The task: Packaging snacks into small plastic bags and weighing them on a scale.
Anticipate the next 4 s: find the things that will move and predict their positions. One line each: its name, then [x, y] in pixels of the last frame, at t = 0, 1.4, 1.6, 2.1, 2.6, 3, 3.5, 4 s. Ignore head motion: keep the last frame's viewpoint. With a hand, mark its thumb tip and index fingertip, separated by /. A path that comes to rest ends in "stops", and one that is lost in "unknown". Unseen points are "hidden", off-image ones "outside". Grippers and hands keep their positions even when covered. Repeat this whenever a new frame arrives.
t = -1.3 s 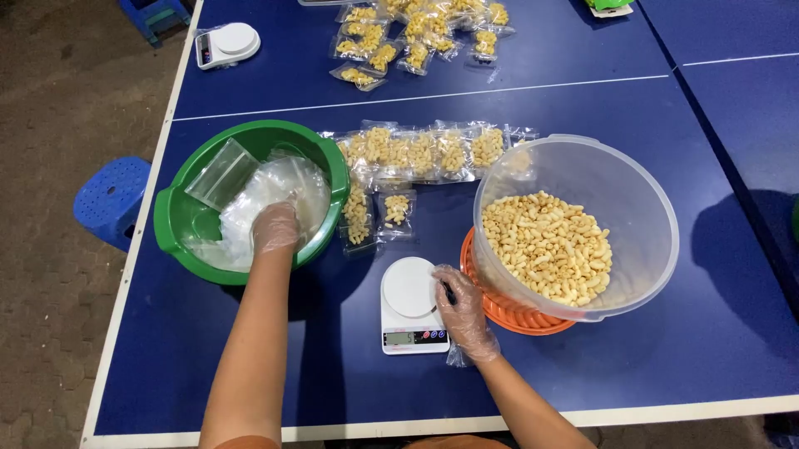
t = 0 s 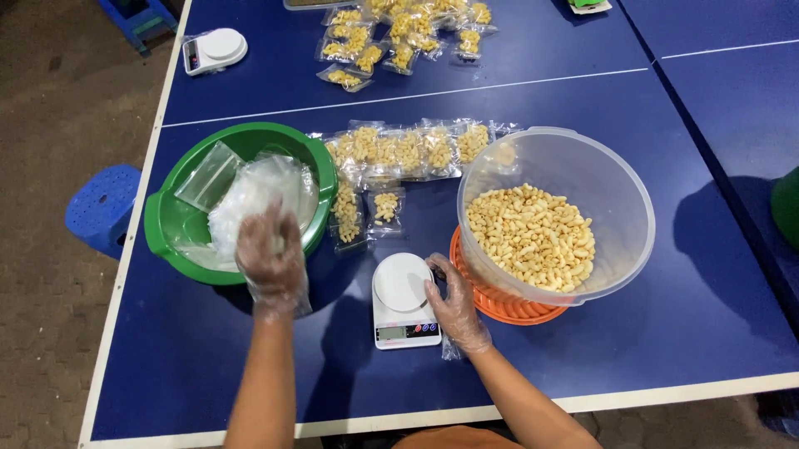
small clear plastic bag: [275, 239] [373, 314] [376, 354] [393, 364] [394, 364] [394, 363] [395, 363] [397, 348]
left hand: [289, 211]/[279, 203] [389, 316]/[381, 281] [378, 360]/[398, 330] [385, 383]/[408, 356] [399, 373]/[401, 335] [396, 376]/[390, 330] [403, 380]/[396, 333] [401, 382]/[386, 329]
right hand: [428, 279]/[431, 258] [405, 389]/[404, 325] [398, 411]/[402, 352] [392, 368]/[383, 351] [391, 372]/[384, 357] [391, 371]/[380, 357] [389, 372]/[390, 374] [389, 374]/[385, 375]

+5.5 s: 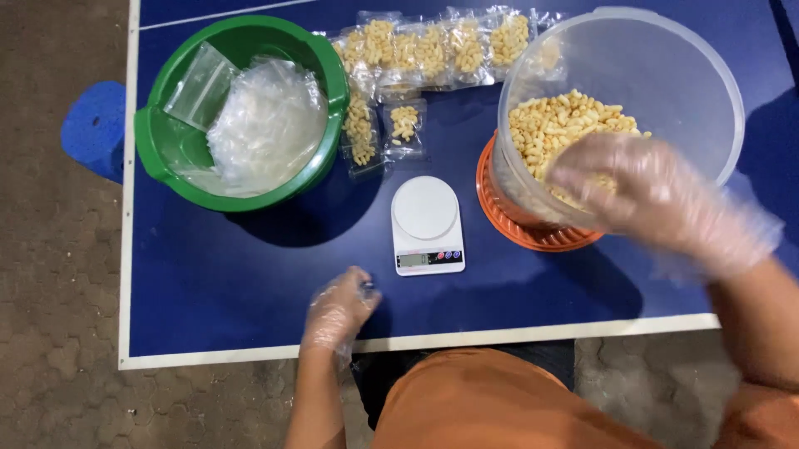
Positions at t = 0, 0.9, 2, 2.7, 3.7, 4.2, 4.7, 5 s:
small clear plastic bag: [367, 289] [353, 248] [470, 293] [472, 294] [476, 328] [462, 311] [463, 289] [379, 283]
left hand: [378, 295]/[366, 284] [359, 255]/[352, 241] [498, 300]/[499, 239] [501, 317]/[505, 261] [501, 351]/[505, 301] [488, 328]/[490, 273] [483, 332]/[480, 273] [403, 280]/[381, 240]
right hand: [564, 187]/[544, 173] [560, 147]/[549, 136] [476, 305]/[494, 306] [468, 307]/[488, 320] [481, 335]/[491, 335] [464, 310]/[451, 323] [460, 322]/[443, 306] [534, 208]/[510, 193]

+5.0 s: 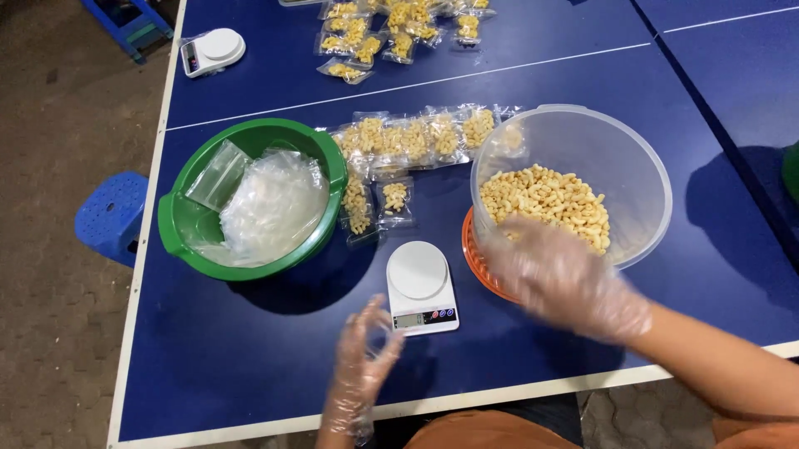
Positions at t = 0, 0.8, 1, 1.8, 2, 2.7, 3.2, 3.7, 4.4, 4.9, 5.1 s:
small clear plastic bag: [378, 338] [352, 314] [356, 305] [432, 290] [457, 297] [418, 312] [376, 343] [411, 322] [456, 297] [443, 285] [438, 291]
left hand: [401, 334]/[379, 296] [361, 303]/[346, 283] [366, 294]/[350, 275] [458, 284]/[437, 237] [487, 303]/[466, 238] [436, 306]/[434, 279] [386, 336]/[382, 316] [430, 308]/[420, 286] [485, 290]/[456, 242] [471, 282]/[438, 235] [462, 287]/[433, 237]
right hand: [508, 256]/[484, 243] [560, 250]/[563, 264] [549, 243]/[545, 244] [476, 258]/[470, 249] [462, 301]/[447, 286] [554, 219]/[536, 223] [551, 236]/[550, 243] [509, 216]/[516, 218] [459, 289]/[470, 286] [455, 271]/[426, 223] [458, 285]/[405, 252]

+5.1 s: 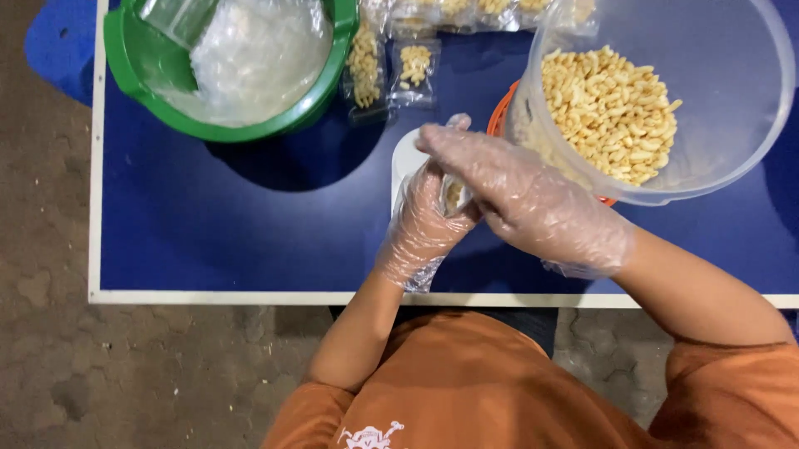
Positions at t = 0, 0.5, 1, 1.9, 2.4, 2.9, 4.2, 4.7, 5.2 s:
small clear plastic bag: [454, 193] [342, 233] [355, 211] [371, 169] [405, 206] [429, 285] [420, 269] [420, 284] [371, 141]
left hand: [484, 193]/[461, 126] [356, 215]/[335, 189] [369, 199]/[354, 174] [391, 161]/[368, 131] [430, 199]/[408, 160] [447, 311]/[457, 247] [437, 287]/[443, 217] [438, 273]/[448, 245] [389, 133]/[378, 107]
right hand: [482, 190]/[428, 137] [514, 218]/[510, 190] [601, 168]/[589, 143] [608, 142]/[598, 145] [540, 181]/[536, 158] [430, 294]/[426, 297] [423, 304]/[388, 242] [406, 306]/[385, 253] [629, 167]/[629, 142]

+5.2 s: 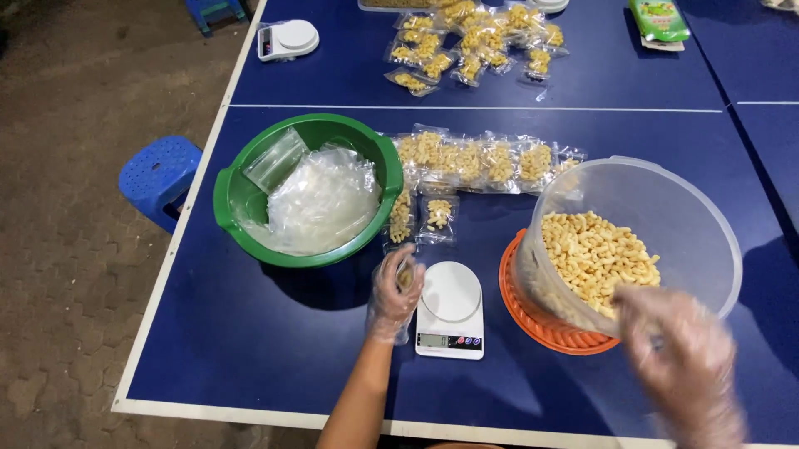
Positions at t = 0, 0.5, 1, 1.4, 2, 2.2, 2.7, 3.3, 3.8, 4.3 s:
small clear plastic bag: [406, 274] [427, 272] [425, 275] [429, 277] [440, 239] [444, 242] [455, 261] [453, 263] [450, 252] [452, 250]
left hand: [421, 269]/[413, 249] [443, 266]/[440, 249] [439, 268]/[436, 253] [442, 271]/[438, 254] [447, 264]/[448, 209] [469, 256]/[460, 208] [471, 294]/[475, 231] [466, 283]/[483, 234] [461, 275]/[478, 231] [462, 273]/[479, 230]
right hand: [620, 313]/[616, 293] [589, 313]/[591, 329] [597, 313]/[608, 319] [601, 308]/[604, 321] [593, 292]/[591, 299] [594, 274]/[593, 264] [484, 264]/[473, 237] [476, 266]/[450, 219] [573, 239]/[584, 254] [572, 271]/[571, 273]

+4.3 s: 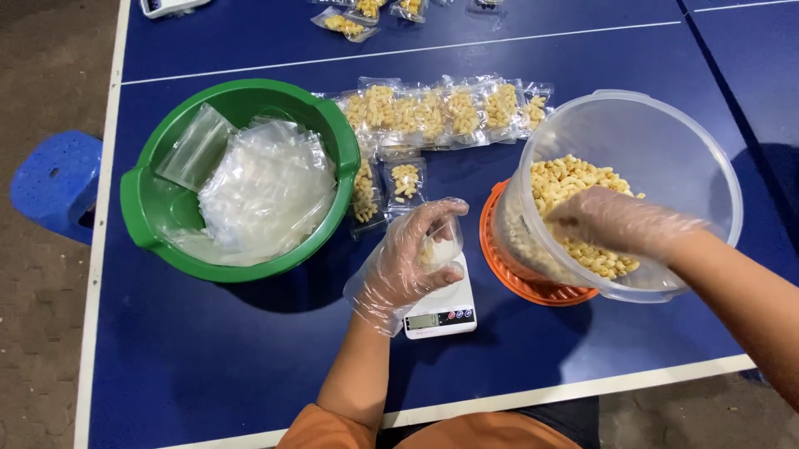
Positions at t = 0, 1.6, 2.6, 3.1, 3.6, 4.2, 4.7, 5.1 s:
small clear plastic bag: [438, 244] [453, 256] [445, 252] [445, 257] [452, 266] [454, 266] [450, 254] [450, 242]
left hand: [457, 275]/[465, 211] [481, 280]/[475, 231] [470, 282]/[477, 216] [475, 277]/[479, 220] [484, 281]/[486, 226] [483, 285]/[487, 230] [424, 252]/[445, 184] [452, 237]/[443, 203]
right hand: [565, 232]/[565, 235] [489, 245]/[442, 189] [540, 205]/[548, 210] [506, 249]/[492, 221] [473, 267]/[445, 234] [472, 266]/[456, 208] [465, 282]/[503, 203] [459, 274]/[482, 235]

